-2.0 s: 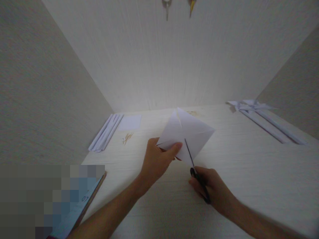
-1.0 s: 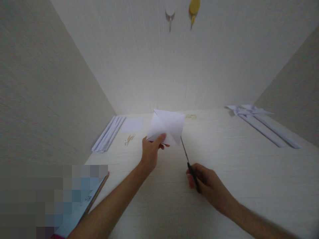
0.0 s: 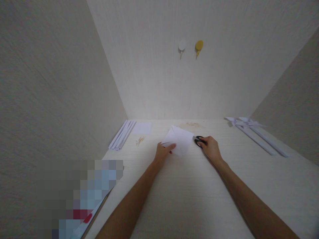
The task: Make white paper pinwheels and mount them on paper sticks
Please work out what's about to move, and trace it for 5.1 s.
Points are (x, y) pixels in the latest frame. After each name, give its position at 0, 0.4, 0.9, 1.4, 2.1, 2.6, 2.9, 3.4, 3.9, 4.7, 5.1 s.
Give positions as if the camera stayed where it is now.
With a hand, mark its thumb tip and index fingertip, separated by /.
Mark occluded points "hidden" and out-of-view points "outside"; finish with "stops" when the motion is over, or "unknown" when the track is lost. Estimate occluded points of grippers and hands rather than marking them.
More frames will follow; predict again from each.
white paper square with diagonal slits: (178, 140) (175, 142) (175, 138) (175, 138) (176, 143) (174, 145) (167, 141) (168, 142) (173, 137) stops
left hand: (176, 144)/(173, 147) (174, 144)/(173, 144) (172, 142)/(169, 140) (174, 142)/(172, 140) (161, 134)/(170, 142) (177, 147)/(174, 144) (170, 142)/(166, 139) (170, 143)/(166, 141) (162, 135)/(168, 136) (176, 143)/(174, 141) (177, 143)/(174, 140)
right hand: (199, 142)/(198, 139) (197, 142)/(195, 139) (197, 141)/(197, 139) (180, 144)/(181, 150) (181, 145)/(177, 147) (178, 148)/(179, 151) (185, 143)/(183, 139) (179, 154)/(176, 151) (182, 147)/(180, 145) (178, 152)/(178, 151) (178, 150)/(179, 150)

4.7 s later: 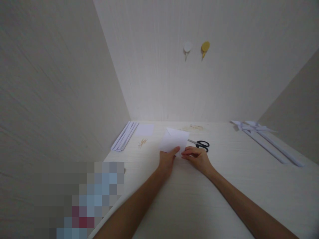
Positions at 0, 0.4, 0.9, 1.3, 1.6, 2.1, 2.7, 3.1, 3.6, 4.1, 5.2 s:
white paper square with diagonal slits: (174, 142) (175, 142) (175, 142) (175, 142) (176, 143) (169, 139) (168, 138) (168, 138) (168, 139) (167, 139) (165, 138)
black-handled scissors: (197, 143) (197, 143) (197, 143) (197, 143) (197, 143) (196, 143) (196, 143) (196, 143) (195, 143) (196, 141) (188, 168)
left hand: (180, 147)/(178, 145) (181, 148)/(178, 144) (180, 147)/(178, 145) (180, 147)/(178, 145) (182, 148)/(179, 147) (175, 145)/(172, 145) (175, 144)/(171, 144) (175, 144)/(171, 144) (175, 144)/(170, 144) (174, 144)/(170, 144) (172, 142)/(169, 141)
right hand: (182, 157)/(181, 156) (182, 154)/(182, 155) (182, 155)/(183, 154) (182, 154)/(186, 152) (182, 154)/(187, 152) (198, 144)/(198, 145) (201, 144)/(200, 142) (201, 145)/(200, 144) (201, 147)/(201, 144) (201, 145)/(202, 145) (185, 174)/(194, 183)

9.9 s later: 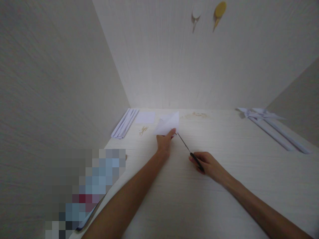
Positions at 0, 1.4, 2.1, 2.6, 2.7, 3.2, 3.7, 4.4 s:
white paper square with diagonal slits: (168, 123) (168, 124) (166, 123) (188, 131) (188, 131) (188, 133) stops
black-handled scissors: (191, 153) (191, 153) (195, 149) (206, 139) (206, 139) (208, 139) (207, 139) (205, 139)
left hand: (176, 129)/(172, 128) (176, 129)/(172, 128) (175, 128)/(171, 128) (195, 140)/(193, 141) (197, 141)/(195, 141) (175, 126)/(183, 129) (185, 136)/(184, 134) (186, 138)/(184, 136)
right hand: (187, 159)/(197, 167) (187, 158)/(197, 166) (189, 157)/(198, 163) (193, 146)/(196, 149) (194, 145)/(197, 151) (197, 147)/(202, 152) (196, 147)/(198, 148) (194, 147)/(200, 152)

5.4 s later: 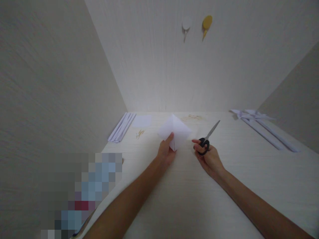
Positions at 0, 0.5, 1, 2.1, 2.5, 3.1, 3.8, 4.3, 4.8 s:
white paper square with diagonal slits: (183, 136) (184, 136) (185, 137) (177, 133) (177, 133) (179, 134) (181, 133) (165, 130) (161, 130)
black-handled scissors: (206, 139) (205, 140) (208, 139) (200, 147) (200, 147) (199, 146) (200, 145) (192, 152) (188, 157)
right hand: (194, 145)/(194, 141) (192, 144)/(196, 152) (194, 143)/(199, 147) (184, 156)/(188, 153) (184, 154)/(188, 153) (185, 151)/(189, 154) (187, 149)/(191, 155) (184, 156)/(194, 170) (180, 161)/(195, 175)

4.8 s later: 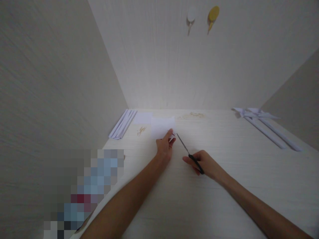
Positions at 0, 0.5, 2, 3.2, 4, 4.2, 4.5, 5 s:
white paper square with diagonal slits: (163, 127) (163, 128) (163, 127) (162, 126) (187, 134) (188, 136) (186, 133) (184, 130)
black-handled scissors: (190, 155) (189, 155) (189, 155) (191, 155) (209, 142) stops
left hand: (172, 130)/(169, 132) (172, 130)/(169, 132) (173, 131)/(170, 132) (172, 130)/(169, 132) (193, 142)/(190, 142) stops
right hand: (182, 158)/(196, 172) (181, 159)/(197, 172) (181, 159)/(197, 170) (182, 159)/(197, 170) (195, 146)/(195, 148) (194, 147)/(196, 146) (194, 147)/(195, 147) (192, 151)/(195, 148)

